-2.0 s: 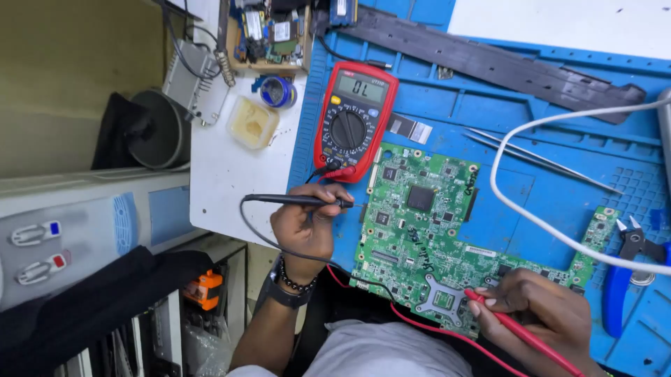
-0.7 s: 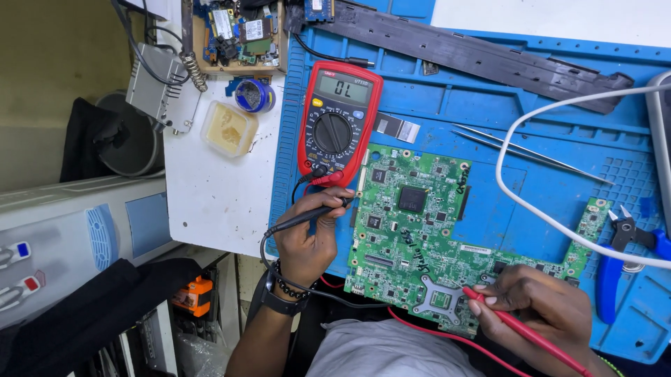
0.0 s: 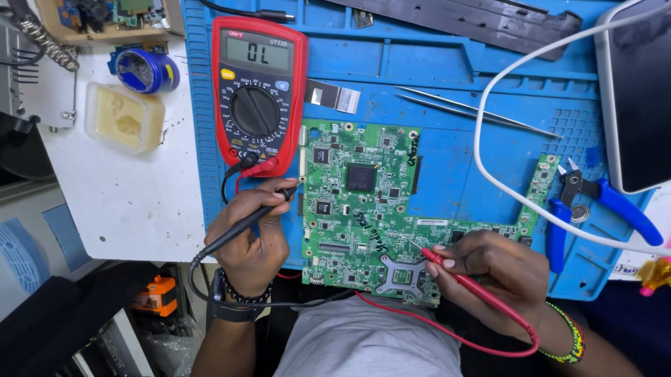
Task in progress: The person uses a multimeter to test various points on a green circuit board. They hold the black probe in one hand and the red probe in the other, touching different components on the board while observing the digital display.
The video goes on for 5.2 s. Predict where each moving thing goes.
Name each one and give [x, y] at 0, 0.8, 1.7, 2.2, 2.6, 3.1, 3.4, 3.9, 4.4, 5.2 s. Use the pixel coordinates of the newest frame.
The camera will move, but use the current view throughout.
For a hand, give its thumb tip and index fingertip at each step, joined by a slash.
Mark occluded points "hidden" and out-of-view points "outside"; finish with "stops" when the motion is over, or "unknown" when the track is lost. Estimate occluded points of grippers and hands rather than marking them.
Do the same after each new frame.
right hand: [430, 269]/[463, 278] [427, 272]/[458, 280] [425, 273]/[449, 277] [425, 274]/[449, 276] [424, 271]/[450, 273] [423, 272]/[447, 274] [424, 270]/[447, 273] [424, 270]/[447, 272] [421, 274]/[445, 275] [420, 277]/[440, 277]

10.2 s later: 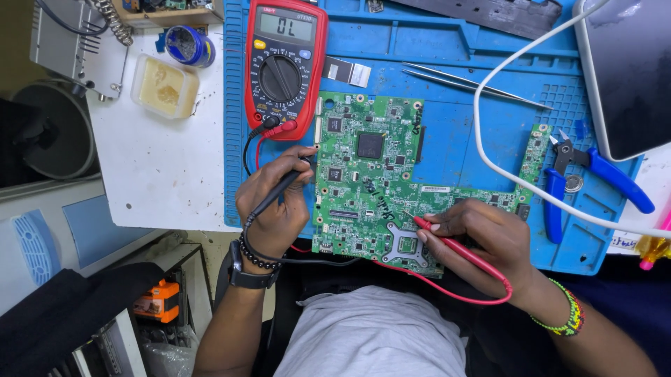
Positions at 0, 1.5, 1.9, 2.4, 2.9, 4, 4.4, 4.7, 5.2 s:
right hand: [428, 240]/[435, 235] [425, 232]/[450, 239] [425, 233]/[450, 238] [425, 233]/[446, 236] [425, 233]/[452, 238] [427, 232]/[458, 239] [427, 233]/[451, 234] stops

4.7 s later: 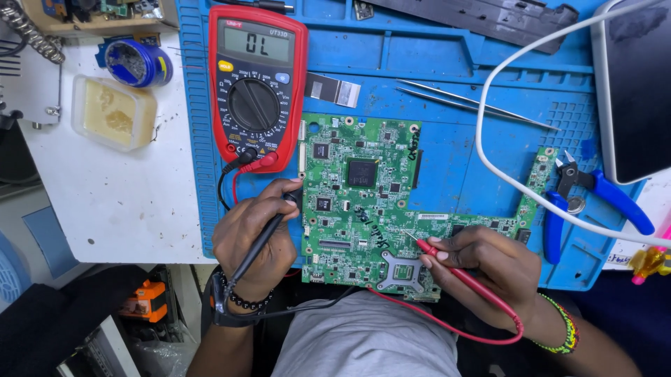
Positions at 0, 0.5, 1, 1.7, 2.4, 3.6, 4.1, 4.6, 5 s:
black multimeter probe: [263, 237] [264, 234] [265, 232] [265, 232] [265, 234] [240, 224] [231, 221] [234, 208] [278, 201]
red multimeter probe: [465, 278] [463, 274] [463, 273] [463, 274] [464, 275] hidden outside outside [451, 244]
left hand: [284, 199]/[292, 205] [283, 200]/[293, 206] [281, 199]/[292, 204] [279, 200]/[292, 204] [280, 199]/[294, 204] [279, 189]/[292, 196] [281, 199]/[293, 205] [289, 197]/[295, 202] [304, 217]/[310, 215]

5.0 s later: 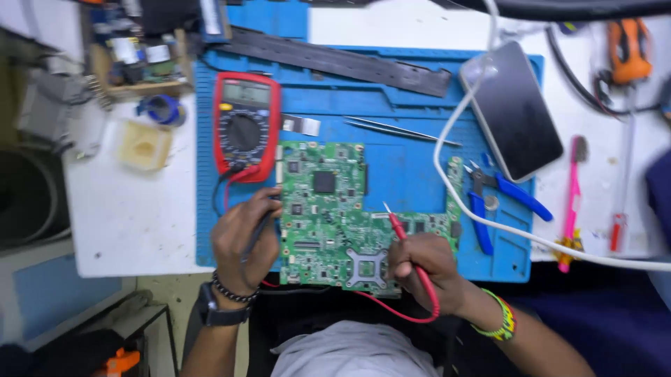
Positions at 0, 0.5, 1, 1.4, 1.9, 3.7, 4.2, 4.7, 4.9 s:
black multimeter probe: [260, 226] [302, 236] [310, 239] [307, 245] [294, 232] [319, 214] stops
red multimeter probe: [409, 251] [409, 238] [405, 242] [401, 249] [412, 265] [400, 216] stops
left hand: [275, 205]/[279, 205] [301, 220]/[308, 223] [304, 213]/[304, 211] [300, 218]/[298, 213] [288, 211]/[282, 211] unknown
right hand: [398, 267]/[395, 278] [389, 236]/[390, 256] [383, 241]/[385, 254] [377, 250]/[378, 258] [392, 266]/[389, 269] unknown

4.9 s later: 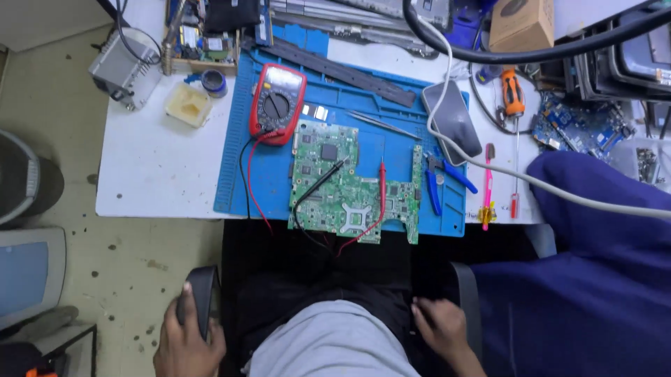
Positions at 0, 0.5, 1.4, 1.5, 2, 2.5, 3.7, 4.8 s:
black multimeter probe: [324, 177] [324, 177] [320, 186] [329, 185] [349, 137] [331, 134] [327, 201] [323, 228]
red multimeter probe: [383, 184] [383, 184] [384, 188] [388, 185] [440, 171] [414, 148] [381, 132] hidden
left hand: [213, 322]/[187, 284] [290, 259]/[298, 247] [324, 184]/[336, 186] [331, 182]/[334, 184] [359, 143]/[370, 136] [349, 136]/[355, 139] [339, 203]/[338, 202] [331, 219]/[345, 219]
right hand: [415, 310]/[416, 301] [417, 246]/[414, 239] [386, 192]/[377, 190] [388, 191]/[381, 188] [455, 173]/[445, 169] [422, 173]/[415, 164] [387, 129]/[376, 131] unknown

